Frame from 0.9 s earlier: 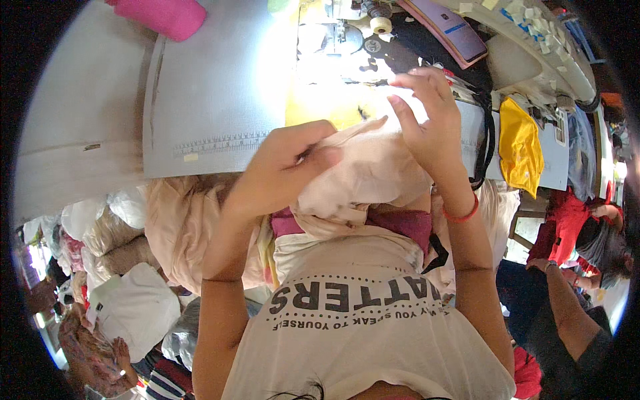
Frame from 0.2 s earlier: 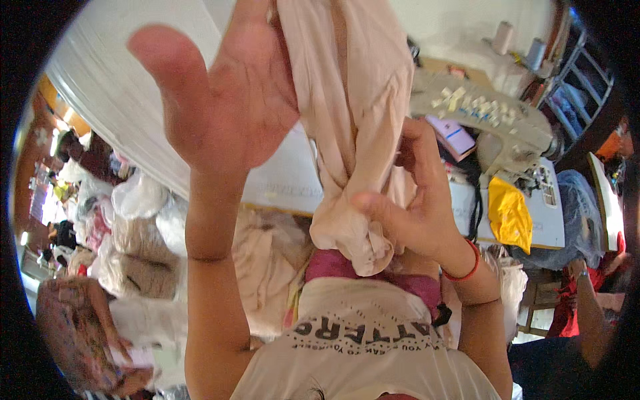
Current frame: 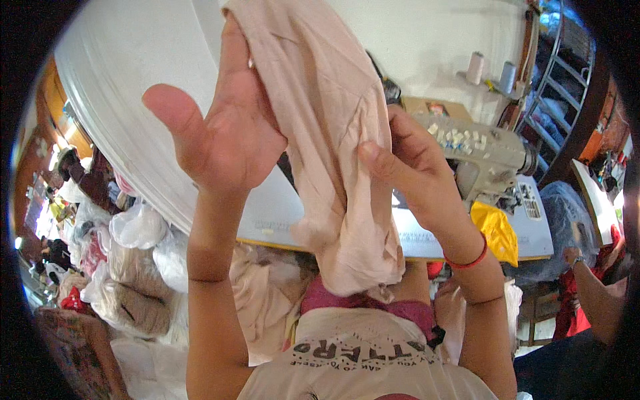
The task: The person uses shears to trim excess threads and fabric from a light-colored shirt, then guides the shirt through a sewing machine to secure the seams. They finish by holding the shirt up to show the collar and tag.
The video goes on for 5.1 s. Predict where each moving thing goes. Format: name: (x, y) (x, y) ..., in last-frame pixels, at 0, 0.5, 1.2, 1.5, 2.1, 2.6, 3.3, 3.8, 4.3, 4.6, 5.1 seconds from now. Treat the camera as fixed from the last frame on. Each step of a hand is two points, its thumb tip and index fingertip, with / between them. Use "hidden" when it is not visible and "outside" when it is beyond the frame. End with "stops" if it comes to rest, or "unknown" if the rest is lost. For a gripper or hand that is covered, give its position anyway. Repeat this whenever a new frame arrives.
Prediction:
pale pink shirt with hang tag: (335, 150) (375, 202) (410, 230) (417, 237) (401, 247) (383, 234) (397, 263) (398, 263) (391, 252) (372, 182) (353, 160)
left hand: (121, 119)/(254, 9) (158, 160)/(347, 65) (356, 259)/(365, 239) (372, 254)/(372, 233) (396, 242)/(401, 246) (372, 189)/(366, 178) (352, 245)/(352, 231) (365, 241)/(365, 236) (340, 202)/(336, 205) (252, 102)/(254, 102) (242, 36)/(248, 25)
right hand: (359, 150)/(355, 126) (393, 114)/(403, 74) (467, 152)/(458, 148) (495, 149)/(484, 146) (435, 193)/(426, 194) (425, 227)/(420, 219) (470, 208)/(470, 200) (471, 209)/(472, 201) (475, 202)/(475, 195) (519, 122)/(519, 112) (509, 129)/(505, 122)

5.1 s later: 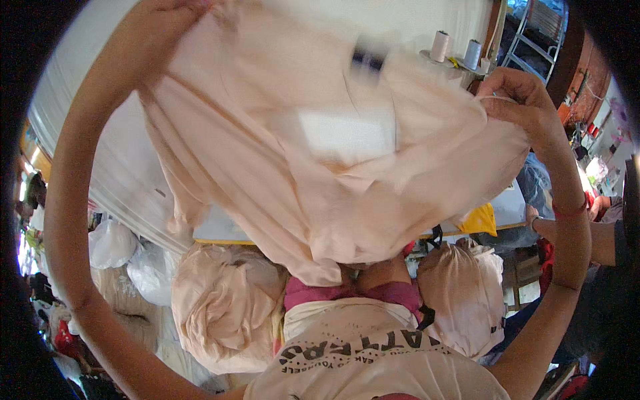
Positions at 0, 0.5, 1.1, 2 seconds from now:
pale pink shirt with hang tag: (330, 145) (349, 212) (337, 229) (337, 220)
left hand: (204, 22)/(210, 10) (229, 103)/(229, 109) (231, 155)/(232, 135) (316, 221)/(311, 200)
right hand: (487, 104)/(482, 98) (507, 143)/(506, 139) (439, 164)/(437, 158) (382, 176)/(383, 173)

